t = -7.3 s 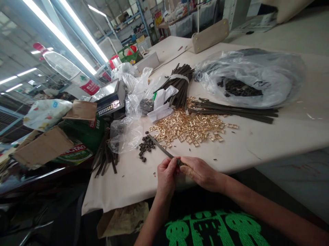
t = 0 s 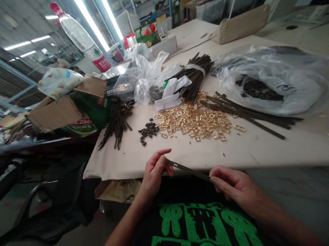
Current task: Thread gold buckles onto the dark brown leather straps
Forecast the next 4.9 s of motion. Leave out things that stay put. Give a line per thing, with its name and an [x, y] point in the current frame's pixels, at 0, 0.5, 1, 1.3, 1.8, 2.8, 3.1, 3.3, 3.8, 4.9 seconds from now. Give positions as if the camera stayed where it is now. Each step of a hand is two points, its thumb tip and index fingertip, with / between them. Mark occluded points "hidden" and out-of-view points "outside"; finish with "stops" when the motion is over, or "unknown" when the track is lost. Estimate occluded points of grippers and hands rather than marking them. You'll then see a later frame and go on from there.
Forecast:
dark brown leather strap: [198, 174] [196, 176] [197, 180] [198, 179] [210, 175] [197, 180] [196, 175] [197, 167] [200, 167] [214, 146]
left hand: [164, 155]/[169, 150] [171, 158]/[177, 155] [175, 160]/[179, 155] [177, 161]/[181, 159] [184, 178]/[184, 177] [179, 161]/[178, 161] [186, 164]/[185, 165] [191, 162]/[191, 163] [186, 140]/[185, 141] unknown
right hand: [209, 178]/[213, 186] [199, 180]/[199, 184] [203, 186]/[203, 191] [203, 185]/[203, 190] [219, 174]/[214, 173] [197, 179]/[194, 188] [198, 176]/[193, 181] [198, 169]/[192, 169] [200, 168]/[194, 174] [215, 149]/[212, 151]

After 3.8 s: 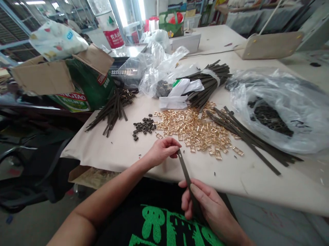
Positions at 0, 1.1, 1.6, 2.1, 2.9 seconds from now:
dark brown leather strap: [188, 182] [208, 163] [199, 165] [191, 168] [175, 158]
right hand: [188, 183]/[179, 186] [209, 167]/[204, 167] unknown

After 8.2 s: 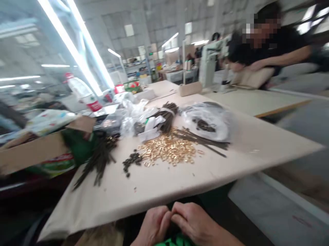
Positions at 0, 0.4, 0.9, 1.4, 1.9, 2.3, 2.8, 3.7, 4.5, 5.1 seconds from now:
dark brown leather strap: hidden [173, 215] [166, 196] [172, 171] [171, 172] [171, 173] [170, 167] [166, 178] [173, 178] [174, 175]
gold buckle: [147, 164] [147, 164] [147, 164] [147, 164] [150, 163] [147, 164] [149, 171] [156, 178] [164, 184] [160, 183]
right hand: [171, 215]/[175, 225] [173, 215]/[182, 224] [169, 195]/[172, 204] [174, 174]/[175, 176] [174, 174]/[174, 176] [173, 173]/[174, 177] [170, 171]/[171, 174] [159, 181]/[158, 181] [164, 181]/[163, 186] [167, 176]/[170, 183]

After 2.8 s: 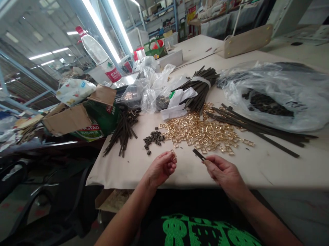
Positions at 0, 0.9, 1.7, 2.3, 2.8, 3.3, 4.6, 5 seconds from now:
dark brown leather strap: [202, 157] [196, 171] [207, 174] [208, 170] [191, 210] [195, 184] [200, 174] [195, 176]
gold buckle: [174, 157] [183, 167] [192, 177] [187, 174] [178, 171] [181, 174] [194, 171] [200, 182]
left hand: [174, 153]/[173, 157] [183, 168]/[182, 173] [189, 174]/[192, 179] [185, 173]/[182, 177] [177, 171]/[173, 174] [180, 173]/[177, 175] [195, 178]/[200, 176] [196, 180]/[192, 171]
right hand: [202, 162]/[201, 164] [187, 172]/[184, 170] [194, 175]/[192, 179] [199, 170]/[199, 176] [194, 201]/[198, 231] [196, 186]/[199, 195] [196, 173]/[193, 180] [199, 179]/[195, 186]

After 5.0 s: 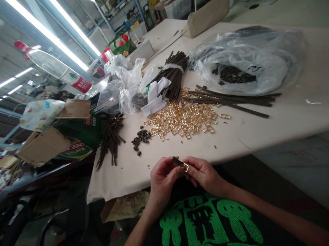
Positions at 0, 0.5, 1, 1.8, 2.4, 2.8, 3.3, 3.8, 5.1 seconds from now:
dark brown leather strap: [180, 163] [174, 169] [170, 172] [169, 174] [171, 173] [175, 181] [177, 197] [173, 191] [177, 180]
gold buckle: [185, 167] [181, 174] [178, 176] [176, 176] [176, 171] [177, 175] [180, 186] [182, 190] [181, 181]
left hand: [181, 167]/[177, 159] [173, 168]/[173, 170] [175, 178]/[175, 172] [174, 176]/[177, 174] [170, 174]/[177, 171] [174, 177]/[180, 174] [175, 187]/[177, 183] [177, 187]/[180, 185] [178, 181]/[176, 178]
right hand: [182, 166]/[183, 173] [180, 176]/[181, 184] [175, 176]/[180, 186] [176, 176]/[180, 188] [178, 173]/[183, 182] [178, 176]/[187, 185] [180, 185]/[190, 193] [184, 190]/[198, 196] [180, 185]/[184, 192]

